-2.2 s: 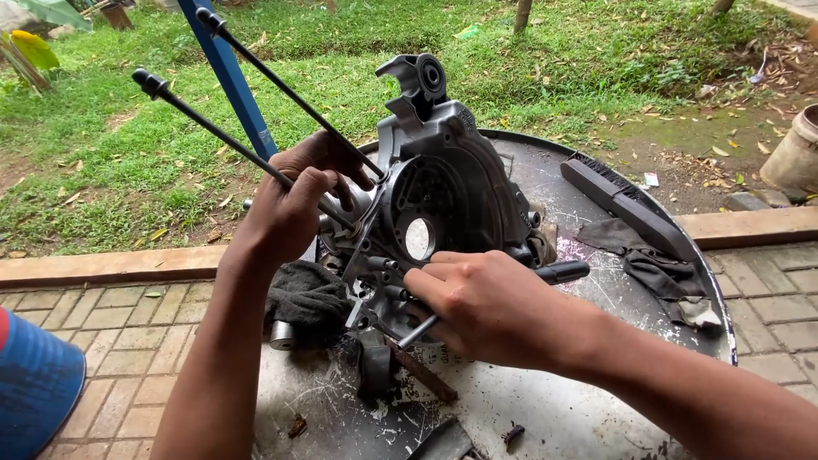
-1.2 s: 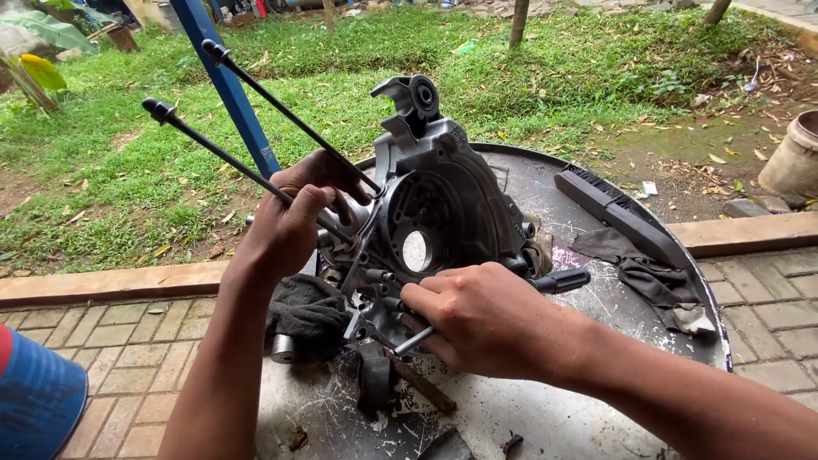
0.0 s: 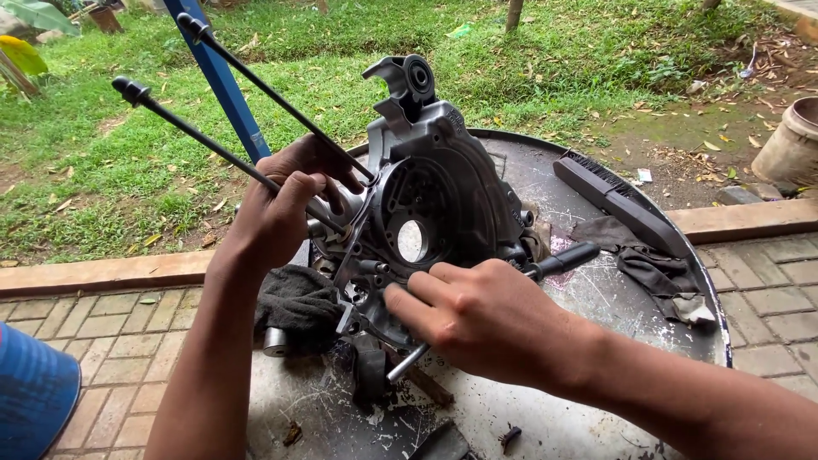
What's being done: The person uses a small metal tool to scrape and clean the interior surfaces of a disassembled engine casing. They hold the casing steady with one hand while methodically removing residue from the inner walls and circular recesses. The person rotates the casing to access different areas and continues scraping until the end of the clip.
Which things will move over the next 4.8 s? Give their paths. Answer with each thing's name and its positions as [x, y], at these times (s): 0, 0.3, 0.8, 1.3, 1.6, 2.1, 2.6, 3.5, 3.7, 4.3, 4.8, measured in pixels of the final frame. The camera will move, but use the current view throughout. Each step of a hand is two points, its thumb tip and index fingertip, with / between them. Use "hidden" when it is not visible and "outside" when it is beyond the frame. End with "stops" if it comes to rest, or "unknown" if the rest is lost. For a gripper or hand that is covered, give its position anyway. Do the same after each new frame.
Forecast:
black-handled screwdriver: [514, 298] [514, 296] [505, 291] [497, 291] [496, 294] [504, 324] [511, 356] stops
thin metal scraping tool: hidden hidden hidden hidden hidden hidden hidden [467, 240] [475, 264] [475, 269] [464, 278]
right hand: [418, 304]/[409, 304] [425, 298]/[435, 319] [428, 296]/[424, 308] [405, 317]/[404, 293] [414, 303]/[432, 305] [407, 311]/[420, 295] [418, 337]/[420, 290] [439, 253]/[460, 284] [442, 268]/[488, 298] [438, 290]/[498, 303] [421, 286]/[465, 299]

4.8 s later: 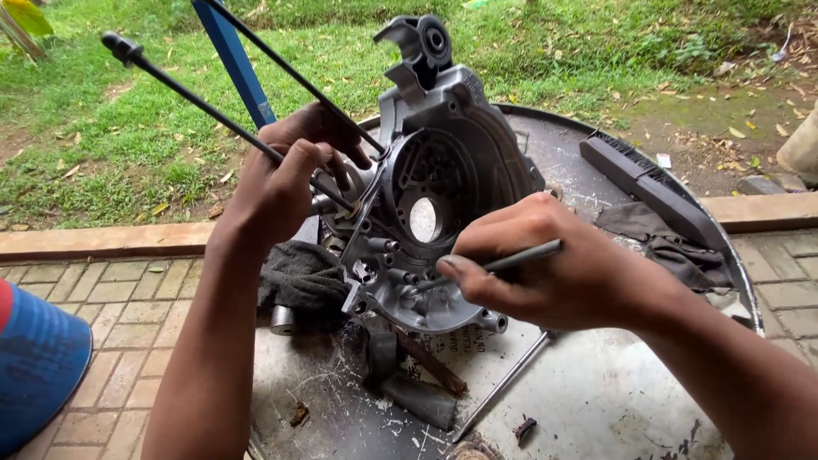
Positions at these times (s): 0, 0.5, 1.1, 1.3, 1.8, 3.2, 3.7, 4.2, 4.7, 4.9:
thin metal scraping tool: [492, 266] [493, 268] [476, 266] [480, 254] [485, 243] [496, 232] [498, 239] stops
left hand: [324, 153]/[364, 143] [324, 156]/[365, 141] [326, 154]/[363, 143] [325, 154]/[364, 143] [327, 153]/[365, 144] [329, 146]/[359, 113] [328, 121]/[360, 115] stops
right hand: [445, 273]/[491, 288] [448, 282]/[478, 294] [436, 272]/[488, 280] [436, 261]/[467, 280] [448, 255]/[491, 272] [482, 235]/[497, 255] [473, 252]/[470, 275] [482, 247]/[486, 262] [486, 243]/[491, 254] [480, 245]/[482, 261]

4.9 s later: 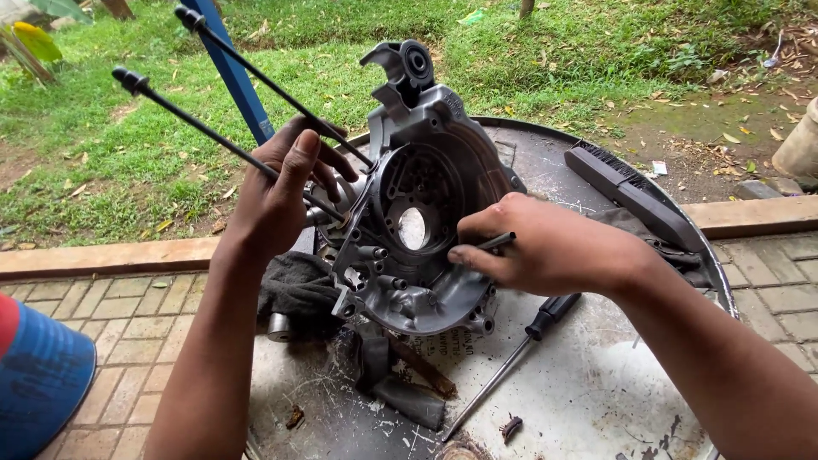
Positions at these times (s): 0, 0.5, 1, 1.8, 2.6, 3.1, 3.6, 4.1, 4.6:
thin metal scraping tool: [479, 248] [470, 274] [476, 261] [473, 266] [481, 250] [484, 266] [510, 239] [486, 260] [488, 248]
right hand: [461, 251]/[465, 266] [452, 280]/[458, 287] [460, 261]/[474, 271] [462, 269]/[465, 276] [467, 252]/[474, 258] [460, 273]/[484, 286] [482, 250]/[512, 266] [455, 275]/[491, 289] [464, 260]/[495, 271]

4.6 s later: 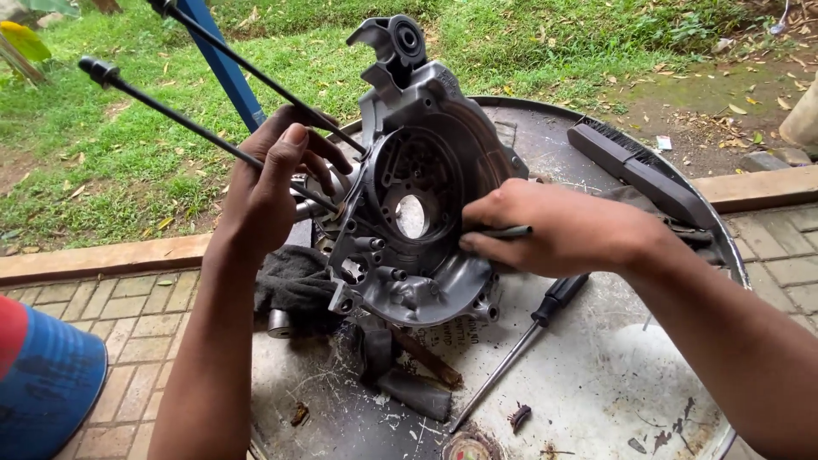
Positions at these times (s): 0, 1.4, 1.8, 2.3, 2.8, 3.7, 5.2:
thin metal scraping tool: [489, 234] [484, 234] [478, 233] [479, 234] [482, 230] [475, 239] [453, 269]
right hand: [464, 247]/[497, 257] [463, 245]/[498, 252] [463, 238]/[497, 245] [462, 243]/[496, 250] [463, 239]/[496, 253] [448, 249]/[478, 265] [405, 279]/[394, 274]

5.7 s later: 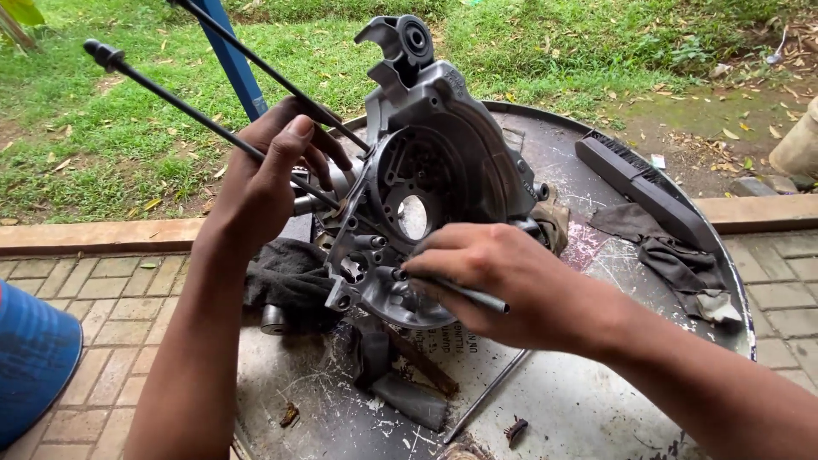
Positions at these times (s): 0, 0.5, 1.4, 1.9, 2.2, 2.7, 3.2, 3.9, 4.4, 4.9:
thin metal scraping tool: [455, 289] [466, 275] [469, 266] [467, 277] [469, 271] [459, 273] [461, 274] [468, 250] [464, 250] [494, 255]
left hand: [312, 125]/[336, 139] [307, 123]/[338, 134] [301, 119]/[331, 138] [301, 119]/[330, 139] [301, 121]/[330, 139] [300, 121]/[334, 124] [303, 120]/[338, 120] [297, 121]/[332, 119] [298, 124]/[330, 118] [298, 122]/[329, 141]
right hand: [416, 288]/[402, 281] [426, 282]/[411, 281] [438, 272]/[422, 264] [437, 278]/[404, 268] [424, 279]/[395, 268] [418, 265]/[400, 270] [421, 265]/[401, 271] [451, 256]/[438, 262] [446, 256]/[446, 259] [443, 253]/[419, 257]

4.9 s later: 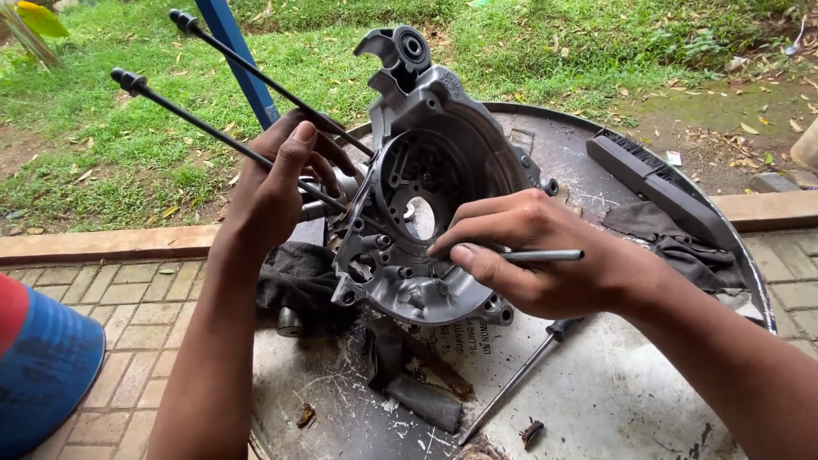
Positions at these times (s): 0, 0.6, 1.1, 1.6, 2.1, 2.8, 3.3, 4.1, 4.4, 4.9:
thin metal scraping tool: [506, 256] [504, 255] [504, 252] [501, 244] [500, 249] [499, 246] [494, 250] [472, 260] [494, 285] [472, 247]
left hand: [312, 128]/[341, 146] [309, 129]/[341, 147] [308, 132]/[335, 153] [307, 135]/[334, 153] [308, 134]/[333, 155] [308, 128]/[339, 144] [308, 132]/[340, 145] [330, 164]/[360, 124] stops
right hand: [455, 255]/[431, 259] [473, 261]/[494, 270] [463, 260]/[467, 282] [474, 253]/[465, 270] [473, 258]/[467, 282] [474, 264]/[452, 286] [475, 264]/[462, 283] [448, 264]/[423, 231] [452, 288]/[435, 281] [455, 257]/[428, 234]

